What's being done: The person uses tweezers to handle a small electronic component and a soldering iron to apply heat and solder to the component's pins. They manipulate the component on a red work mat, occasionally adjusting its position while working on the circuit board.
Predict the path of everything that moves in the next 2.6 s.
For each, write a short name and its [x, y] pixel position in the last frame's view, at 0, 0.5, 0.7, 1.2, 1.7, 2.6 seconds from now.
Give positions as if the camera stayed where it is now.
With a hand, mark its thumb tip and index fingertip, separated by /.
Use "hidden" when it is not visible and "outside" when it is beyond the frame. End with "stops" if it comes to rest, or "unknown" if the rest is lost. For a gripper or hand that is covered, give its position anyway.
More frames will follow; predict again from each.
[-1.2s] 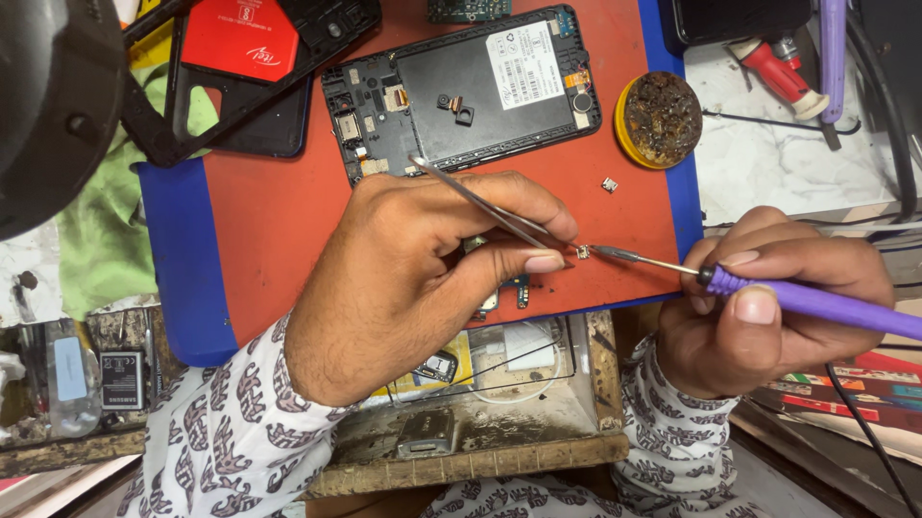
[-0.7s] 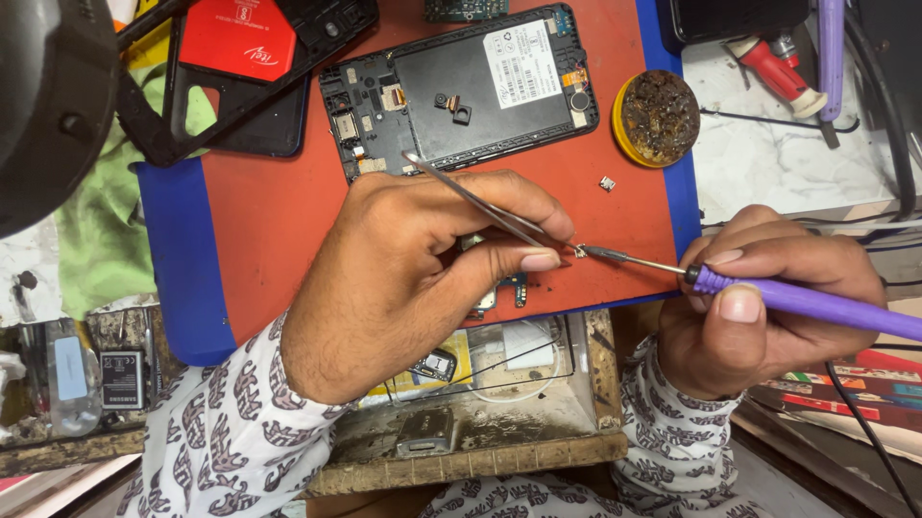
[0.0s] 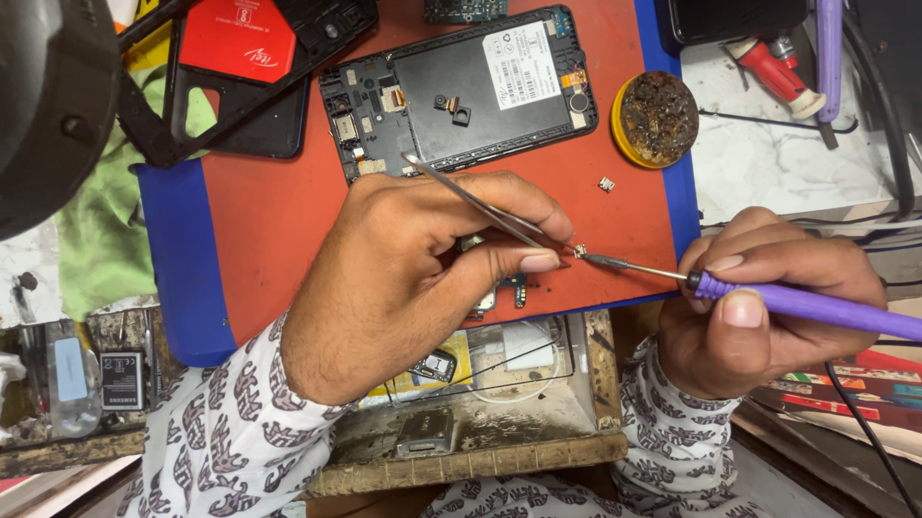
purple soldering iron: [775, 298] [724, 345] [713, 343] [705, 338] [706, 331] [708, 331]
right hand: [740, 280]/[747, 258] [670, 336]/[690, 301] [653, 331]/[676, 297] [647, 326]/[667, 293] [646, 319]/[668, 287] [653, 315]/[670, 284]

